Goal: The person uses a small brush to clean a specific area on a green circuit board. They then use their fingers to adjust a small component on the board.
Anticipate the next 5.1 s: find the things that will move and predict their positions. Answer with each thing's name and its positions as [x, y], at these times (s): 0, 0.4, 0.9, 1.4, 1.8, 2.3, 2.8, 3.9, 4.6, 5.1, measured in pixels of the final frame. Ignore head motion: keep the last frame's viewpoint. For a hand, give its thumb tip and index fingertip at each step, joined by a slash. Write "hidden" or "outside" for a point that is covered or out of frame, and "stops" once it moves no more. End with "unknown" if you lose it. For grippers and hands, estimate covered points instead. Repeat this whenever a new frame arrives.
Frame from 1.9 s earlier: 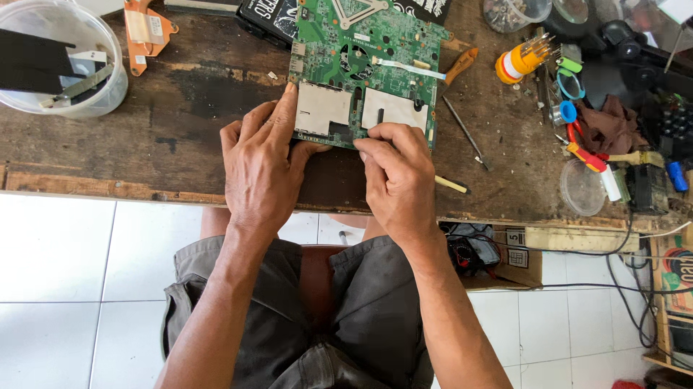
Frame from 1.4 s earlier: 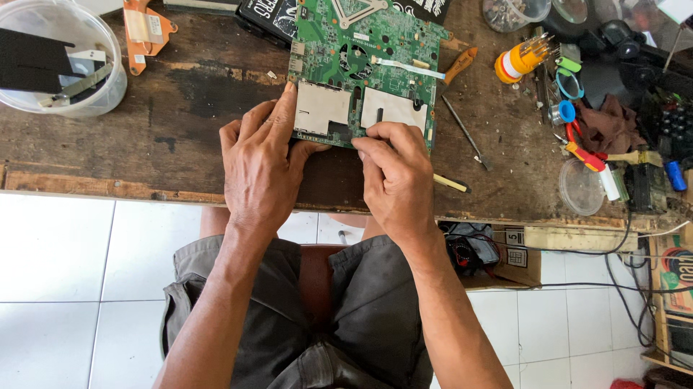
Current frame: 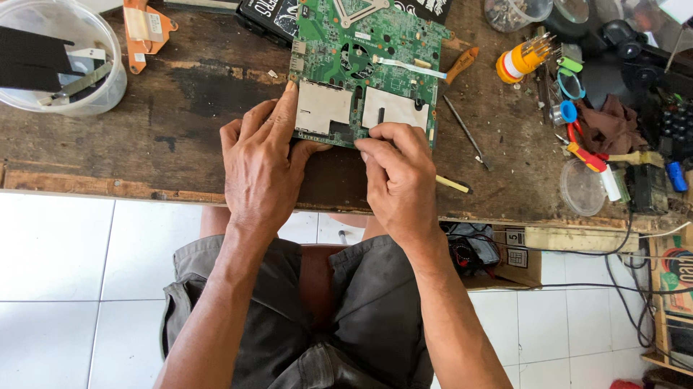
yellow utility knife: [445, 182] [445, 182] [444, 183] [445, 186] [456, 206] [440, 180] [435, 195] [421, 210] [397, 223] [395, 221]
left hand: [318, 140]/[293, 86] [319, 140]/[292, 86] [317, 140]/[292, 85] [318, 141]/[293, 86] [321, 142]/[293, 86] [321, 141]/[284, 84] [334, 144]/[279, 77] [335, 146]/[284, 87] [341, 151]/[283, 86] [340, 149]/[287, 89]
right hand: [370, 147]/[359, 141] [370, 145]/[358, 142] [370, 147]/[358, 145] [373, 146]/[359, 140] [386, 157]/[380, 148] [422, 156]/[424, 139] [446, 152]/[460, 134] [376, 162]/[377, 142] [366, 168]/[362, 161] [361, 167]/[360, 157]

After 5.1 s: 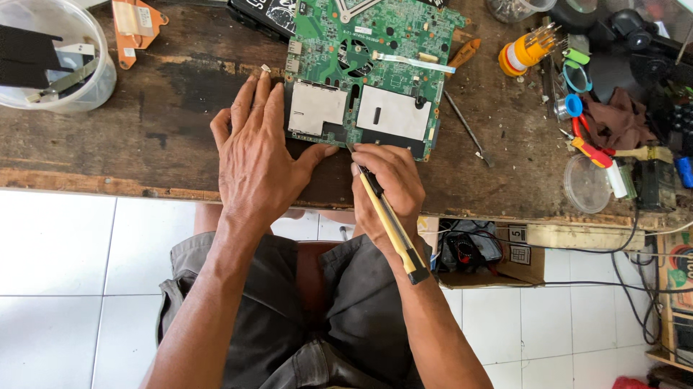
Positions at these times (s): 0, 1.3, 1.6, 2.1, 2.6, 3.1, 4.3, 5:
left hand: [335, 145]/[279, 84] [324, 148]/[283, 94] [321, 148]/[284, 94] [320, 151]/[284, 98] stops

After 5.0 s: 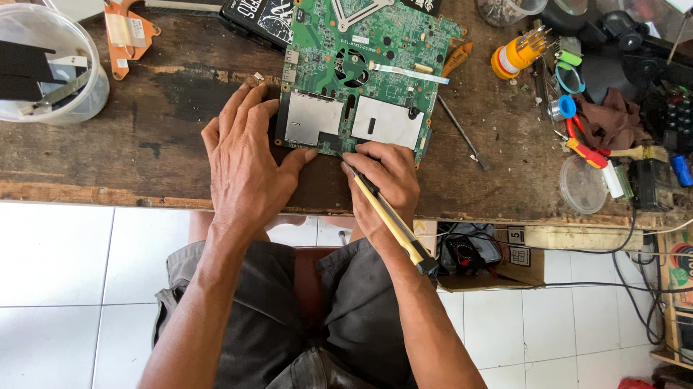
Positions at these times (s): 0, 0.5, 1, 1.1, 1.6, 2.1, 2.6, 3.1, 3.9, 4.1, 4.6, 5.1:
yellow utility knife: [390, 217] [392, 217] [392, 217] [393, 216] [391, 217] [388, 217] [389, 217] [392, 214] [388, 215] [386, 218] [408, 203] [421, 193]
right hand: [345, 163]/[345, 153] [346, 160]/[345, 155] [344, 161]/[344, 156] [344, 161]/[344, 154] [344, 159]/[343, 157] [346, 159]/[342, 155] [343, 160]/[341, 154] [342, 160]/[341, 156] [342, 160]/[341, 156] [343, 160]/[340, 155] [350, 163]/[353, 168] [356, 163]/[362, 169]

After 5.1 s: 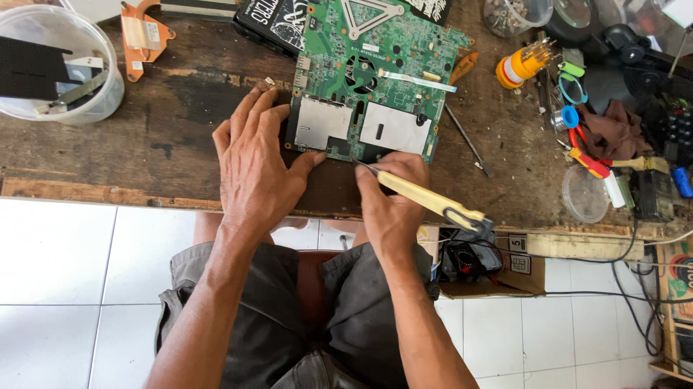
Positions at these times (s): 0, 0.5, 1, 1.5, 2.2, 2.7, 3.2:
yellow utility knife: [424, 198] [424, 204] [415, 204] [412, 201] [463, 195] [406, 101] [443, 85]
right hand: [361, 167]/[367, 173] [362, 167]/[365, 174] [354, 166]/[356, 171] [350, 164]/[352, 168] [386, 175]/[392, 181] [389, 170]/[410, 166] [451, 157]/[460, 127]

